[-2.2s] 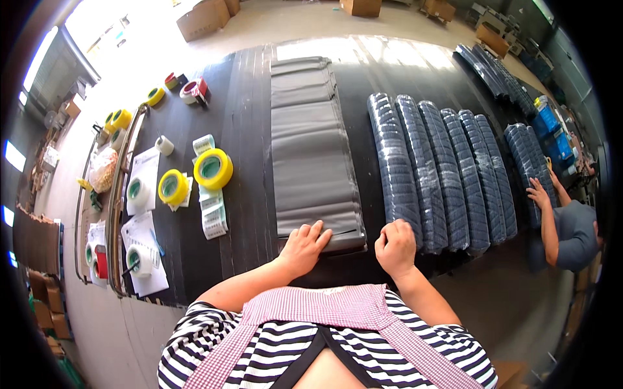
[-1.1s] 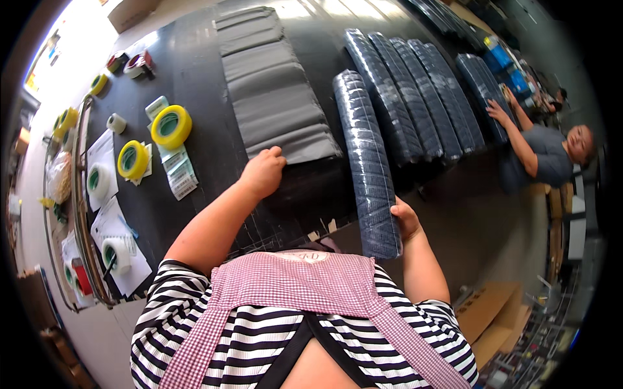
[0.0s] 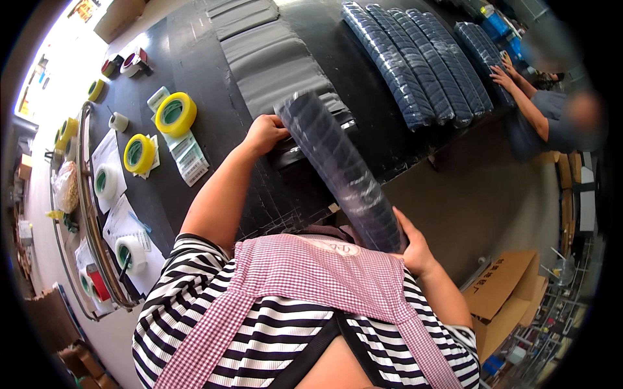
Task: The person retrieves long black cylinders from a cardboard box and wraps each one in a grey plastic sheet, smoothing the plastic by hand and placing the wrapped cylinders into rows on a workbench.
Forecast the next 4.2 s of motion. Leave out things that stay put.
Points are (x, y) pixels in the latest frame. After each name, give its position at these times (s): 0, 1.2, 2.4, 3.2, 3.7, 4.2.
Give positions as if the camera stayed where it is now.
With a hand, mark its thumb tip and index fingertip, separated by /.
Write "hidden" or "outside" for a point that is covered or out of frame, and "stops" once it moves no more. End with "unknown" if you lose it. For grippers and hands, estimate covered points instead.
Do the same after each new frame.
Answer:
plastic-wrapped black cylinder: (342, 170) (288, 142) hidden hidden hidden hidden
grey plastic bag: (278, 70) (271, 33) (276, 99) (267, 84) (259, 118) (249, 121)
left hand: (291, 131)/(289, 128) (264, 63)/(266, 60) (294, 210)/(293, 207) (260, 171)/(244, 156) (251, 231)/(249, 215) (284, 250)/(286, 236)
right hand: (382, 257)/(394, 210) (322, 67)/(329, 58) (324, 226)/(313, 215) (312, 165)/(309, 165) (309, 231)/(311, 222) (232, 135)/(251, 88)

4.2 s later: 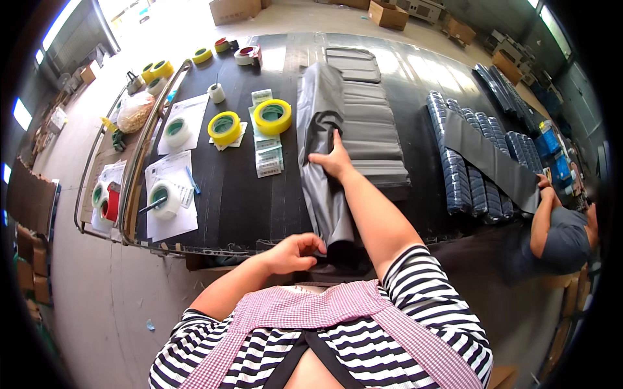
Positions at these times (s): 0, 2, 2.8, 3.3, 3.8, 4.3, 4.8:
grey plastic bag: (323, 156) (319, 187) (311, 158) (308, 142) (307, 157) (310, 161) (318, 158)
left hand: (314, 263)/(323, 252) (221, 316)/(221, 311) (287, 230)/(287, 222) (297, 206)/(298, 201) (286, 186)/(289, 182) (293, 180)/(283, 166) (326, 182)/(315, 145)
right hand: (311, 157)/(340, 128) (374, 258)/(370, 253) (358, 222)/(343, 211) (343, 198)/(339, 194) (350, 186)/(345, 183) (344, 178)/(351, 160) (382, 170)/(390, 166)

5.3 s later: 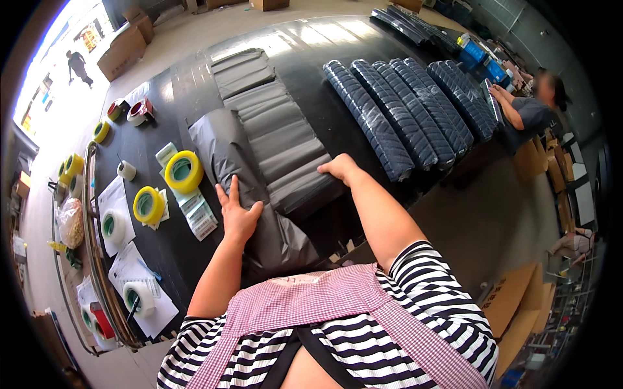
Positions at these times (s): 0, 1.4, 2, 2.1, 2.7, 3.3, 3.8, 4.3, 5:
plastic-wrapped black cylinder: (370, 119) (388, 110) (417, 143) (393, 162) (333, 211) (342, 212) (339, 215) (337, 218) (316, 190)
grey plastic bag: (248, 190) (345, 120) (347, 127) stops
grey plastic bag: (279, 141) (279, 141) (278, 145) (278, 146) (268, 128) (272, 128) (267, 117) (270, 125) (263, 96)
left hand: (257, 207)/(232, 177) (359, 126)/(331, 111) (300, 198)/(296, 192) (298, 194)/(296, 189) (281, 166)/(281, 166) (296, 161)/(297, 158) (282, 143)/(281, 140) (279, 140)/(277, 137) (262, 130)/(263, 129)
right hand: (316, 171)/(327, 170) (410, 131)/(397, 120) (442, 217)/(427, 180) (424, 234)/(412, 187) (370, 273)/(377, 226) (375, 270)/(375, 221) (365, 218)/(335, 231) (362, 223)/(338, 238) (338, 252)/(327, 231)

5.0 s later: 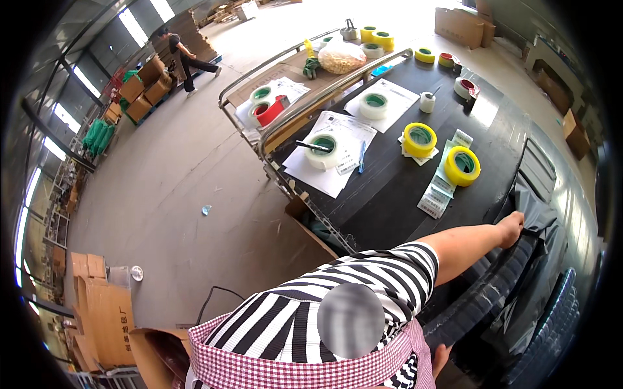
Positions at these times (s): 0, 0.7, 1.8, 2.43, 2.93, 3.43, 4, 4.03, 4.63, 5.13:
plastic-wrapped black cylinder: (482, 297) (464, 285) hidden hidden hidden hidden hidden hidden hidden hidden
grey plastic bag: (533, 209) (509, 207) (508, 238) (477, 267) (480, 264) (488, 257) (498, 252) (497, 253) (498, 246) (496, 240)
left hand: (515, 226)/(516, 226) (493, 223)/(491, 224) (454, 303)/(455, 301) (419, 302)/(427, 292) (436, 332)/(439, 331) (368, 245)/(384, 238) (441, 284)/(445, 285) (437, 289)/(442, 291) (484, 246)/(482, 247) (480, 248)/(490, 237)
right hand: (435, 337)/(444, 319) (506, 255)/(515, 247) (440, 327)/(434, 327) (433, 342)/(432, 343) (437, 344)/(436, 341) (457, 332)/(468, 327) (476, 321)/(474, 316) (474, 324)/(471, 318) (514, 273)/(510, 280) (513, 258)/(522, 250)

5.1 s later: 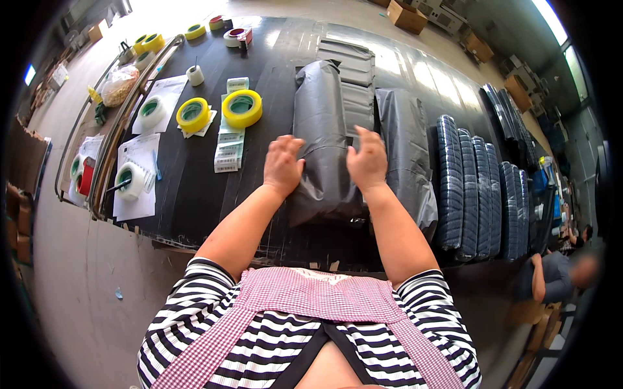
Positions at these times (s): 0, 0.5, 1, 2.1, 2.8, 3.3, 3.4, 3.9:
plastic-wrapped black cylinder: (450, 180) (450, 180) (450, 180) (456, 187) (350, 224) (344, 242) (344, 241) (334, 200)
grey plastic bag: (322, 144) (358, 143) (399, 162) stops
grey plastic bag: (359, 107) (359, 107) (359, 107) (407, 153) (359, 137) (327, 138) (324, 138) (347, 94)
left hand: (303, 163)/(305, 147) (313, 158)/(318, 149) (325, 198)/(327, 187) (315, 186)/(327, 180) (320, 182)/(322, 181) (321, 170)/(322, 169) (324, 170)/(325, 168) (323, 110)/(324, 110)
right hand: (347, 148)/(352, 135) (379, 156)/(376, 147) (453, 176)/(453, 170) (450, 190)/(453, 186) (368, 308)/(389, 261) (348, 317)/(372, 277) (349, 318)/(372, 278) (327, 232)/(356, 199)

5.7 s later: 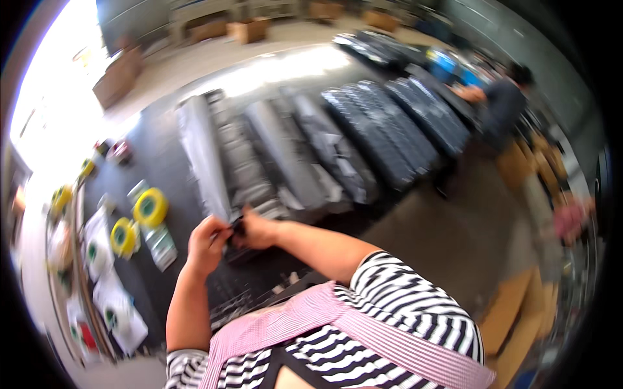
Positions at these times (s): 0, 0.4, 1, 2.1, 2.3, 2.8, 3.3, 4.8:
grey plastic bag: (204, 160) (211, 166) (213, 186) (216, 194) (217, 185) (215, 184) (210, 181) (246, 190)
left hand: (227, 235)/(225, 231) (220, 259)/(215, 248) (219, 275)/(209, 264) (209, 354)/(208, 354) (188, 307)/(181, 294) (227, 242)/(228, 235) (231, 246)/(234, 237) (223, 210)/(217, 193)
right hand: (232, 237)/(234, 234) (261, 240)/(260, 247) (277, 262)/(278, 264) (303, 256)/(292, 252) (301, 230)/(292, 216) (275, 204)/(270, 200) (276, 216)/(264, 216) (256, 179)/(258, 172)

